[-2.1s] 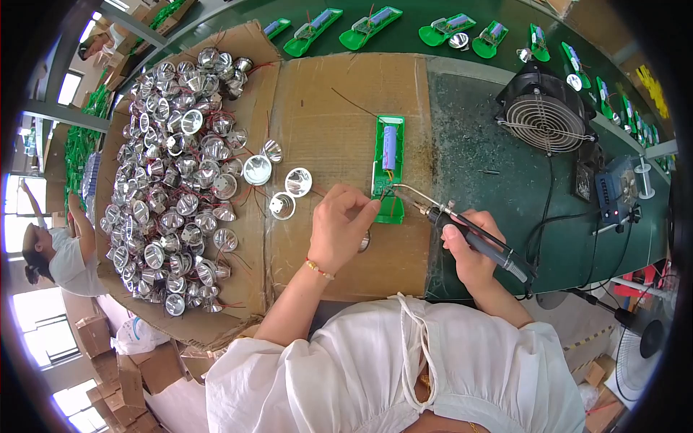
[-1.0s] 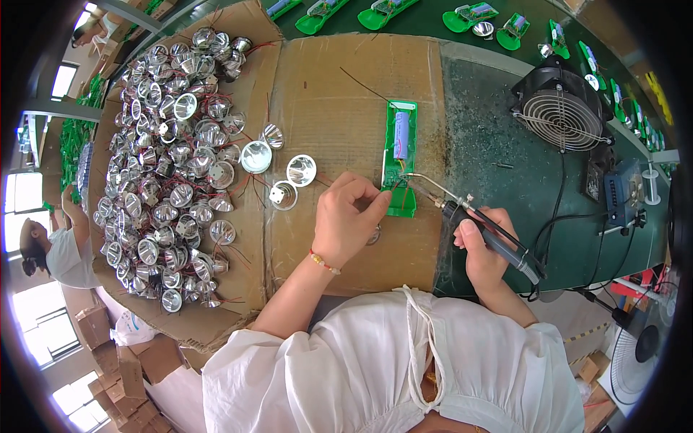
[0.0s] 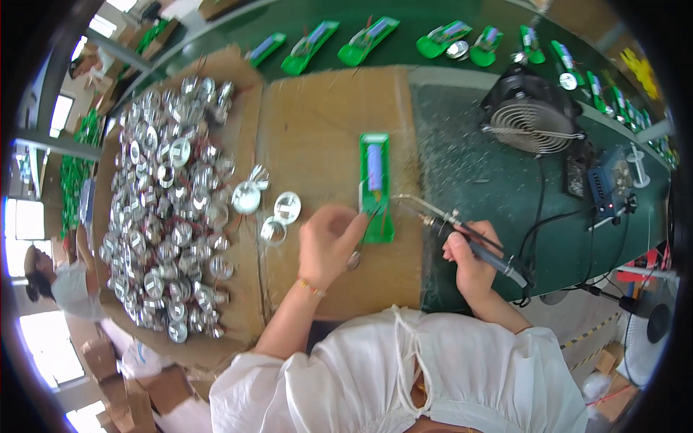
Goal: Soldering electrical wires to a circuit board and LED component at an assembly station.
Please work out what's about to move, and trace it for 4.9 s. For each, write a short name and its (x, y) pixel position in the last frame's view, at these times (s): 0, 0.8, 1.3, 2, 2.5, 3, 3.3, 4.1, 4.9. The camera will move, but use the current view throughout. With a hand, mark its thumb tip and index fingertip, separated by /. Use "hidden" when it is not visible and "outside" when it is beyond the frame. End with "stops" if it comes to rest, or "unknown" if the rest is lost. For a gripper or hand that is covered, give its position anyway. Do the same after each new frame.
soldering iron with solder feeder: (473, 245) (477, 236) (486, 227) (507, 248) (466, 257) (468, 251) (474, 254) (474, 257) (499, 243)
green housing with battery: (376, 187) (415, 13) (426, 27) stops
green housing with battery: (444, 38) (444, 38) (444, 38) (444, 38) (444, 38) (444, 38) (444, 38) (444, 38) (378, 191)
silver LED reflector with wires: (353, 259) (397, 108) (413, 49) stops
silver LED reflector with wires: (287, 207) (287, 207) (287, 207) (267, 237) hidden hidden hidden hidden (358, 270)
left hand: (360, 217)/(352, 222) (422, 47)/(415, 41) (364, 192)/(357, 192) (330, 216)/(325, 218) (373, 226)/(367, 229) (374, 224)/(368, 231) (373, 224)/(367, 231) (383, 228)/(377, 228) (369, 230)/(361, 233)
right hand: (454, 234)/(458, 229) (452, 220)/(460, 219) (470, 210)/(473, 213) (491, 231)/(492, 227) (440, 248)/(448, 242) (441, 239)/(448, 236) (453, 244)/(457, 239) (449, 244)/(454, 242) (481, 227)/(484, 225)

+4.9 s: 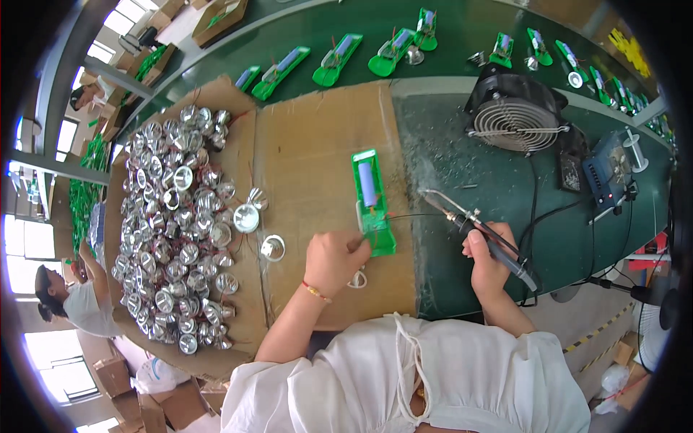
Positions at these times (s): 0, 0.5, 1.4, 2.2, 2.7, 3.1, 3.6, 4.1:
soldering iron with solder feeder: (493, 246) (485, 242) (494, 237) (456, 271) (456, 271) (457, 267) (447, 261) (461, 262)
green housing with battery: (372, 202) (482, 53) stops
green housing with battery: (391, 52) (406, 42) (369, 209) stops
silver LED reflector with wires: (356, 279) (461, 64) stops
silver LED reflector with wires: (246, 218) (246, 218) hidden hidden (347, 278) (346, 278) (337, 276) (334, 274)
left hand: (365, 240)/(358, 243) (420, 45)/(407, 27) (258, 170)/(242, 176) (362, 240)/(358, 241) (363, 239)/(358, 242) (363, 237)/(357, 241) stops
right hand: (474, 231)/(478, 228) (460, 228)/(468, 226) (477, 220)/(478, 218) (429, 257)/(438, 253) (432, 258)/(441, 255) (434, 257)/(440, 251) (426, 249)/(432, 247) (440, 249)/(445, 244)

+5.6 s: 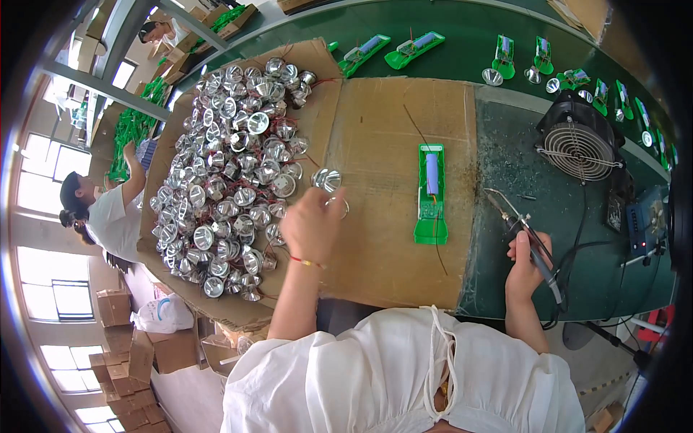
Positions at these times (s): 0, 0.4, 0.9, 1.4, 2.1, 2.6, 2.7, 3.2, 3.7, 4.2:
soldering iron with solder feeder: (534, 250) (537, 251) (537, 255) (506, 276) (501, 260) (502, 255) (507, 256) (507, 260) (507, 264) (509, 267)
silver LED reflector with wires: hidden (316, 181) (319, 185) (407, 258) (409, 260) stops
left hand: (345, 191)/(327, 199) (318, 210)/(306, 191) (316, 190)/(312, 181) (420, 224)/(414, 221) (423, 218)/(411, 225) (421, 216)/(410, 225) (421, 217)/(411, 225) (422, 221)/(413, 226) (427, 224)/(420, 223) (428, 221)/(420, 222)
right hand: (523, 231)/(523, 232) (523, 228)/(524, 230) (524, 232)/(527, 231) (488, 262)/(497, 258) (481, 245)/(487, 242) (482, 241)/(487, 238) (490, 242)/(494, 238) (486, 246)/(490, 242) (487, 249)/(493, 247) (491, 250)/(496, 247)

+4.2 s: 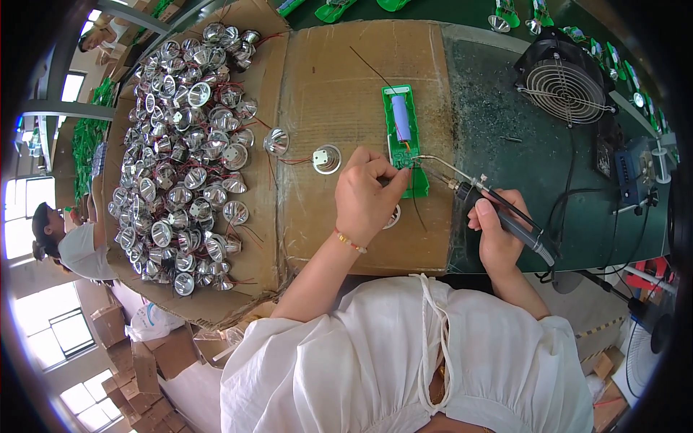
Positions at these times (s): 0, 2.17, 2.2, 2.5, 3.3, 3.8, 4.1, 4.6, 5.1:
soldering iron with solder feeder: (502, 216) (533, 199) (534, 198) (533, 199) (521, 204) (523, 195) (524, 188) (533, 171) (539, 159)
green housing with battery: (394, 3) (394, 3) (394, 3) (394, 3) outside (417, 25) (395, 147) stops
silver LED reflector with wires: (392, 215) hidden hidden (393, 222) (486, 20) stops
left hand: (404, 171)/(395, 173) (389, 177)/(392, 168) (389, 178)/(392, 168) (380, 175)/(367, 179) outside (416, 25)/(406, 13) (397, 134)/(356, 109) (343, 187)/(327, 173) (353, 210)/(335, 191)
right hand: (481, 199)/(485, 195) (518, 173)/(517, 175) (517, 173)/(517, 175) (517, 174)/(516, 174) (502, 188)/(508, 187) (503, 178)/(507, 178) (508, 168)/(510, 167) (517, 150)/(514, 150) (528, 142)/(523, 141)

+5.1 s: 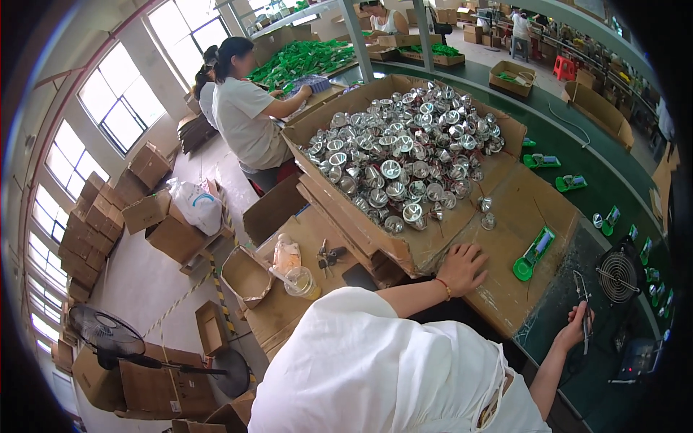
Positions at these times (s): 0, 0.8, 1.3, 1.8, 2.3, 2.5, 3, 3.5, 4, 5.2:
soldering iron with solder feeder: (585, 316) (583, 315) (580, 316) (579, 318) (579, 328) (577, 322) (576, 328) (576, 330) (575, 329) (556, 308)
left hand: (484, 272)/(486, 254) (481, 273)/(487, 256) (477, 273)/(483, 256) (471, 270)/(479, 255) (469, 275)/(479, 259) (472, 270)/(477, 256) (507, 228)/(495, 229) (494, 230)/(484, 228) (505, 250)/(498, 248) (519, 267)/(510, 269)
right hand: (585, 302)/(582, 302) (582, 298)/(579, 300) (579, 299)/(577, 301) (578, 298)/(575, 302) (579, 306)/(575, 309) (576, 303)/(574, 306) (573, 308)/(573, 309) (573, 313)/(573, 314) (571, 311)/(571, 313) (547, 294)/(548, 297)

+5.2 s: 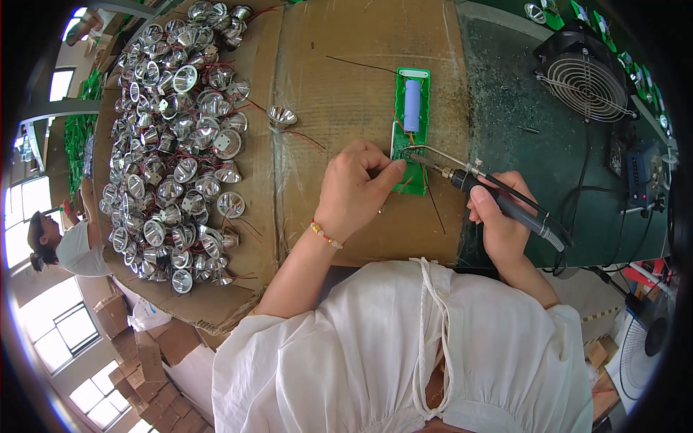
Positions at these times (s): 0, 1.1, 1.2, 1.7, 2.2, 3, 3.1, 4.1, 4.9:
soldering iron with solder feeder: (504, 204) (516, 210) (516, 210) (519, 215) (503, 216) (532, 202) (535, 202) (532, 196) (556, 188)
green housing with battery: (410, 130) (410, 130) (410, 130) (410, 130) (410, 130) (407, 129) (403, 131) (545, 5) (545, 5)
green housing with battery: outside outside outside outside outside outside outside (445, 7) (422, 119)
silver LED reflector with wires: hidden (380, 208) (380, 207) (370, 197) (374, 203) (380, 213) (381, 223) (527, 8) (527, 8)
left hand: (401, 164)/(390, 172) (399, 163)/(388, 172) (400, 163)/(387, 172) (398, 184)/(390, 174) (404, 174)/(394, 173) (380, 174)/(375, 177) (379, 176)/(373, 179) (408, 32)/(403, 38) (346, 153)/(348, 143)
right hand: (476, 188)/(481, 183) (494, 193)/(499, 184) (491, 194)/(496, 186) (496, 201)/(501, 193) (480, 204)/(488, 199) (513, 184)/(519, 183) (516, 182)/(522, 181) (514, 169)/(518, 169) (543, 158)/(541, 158)

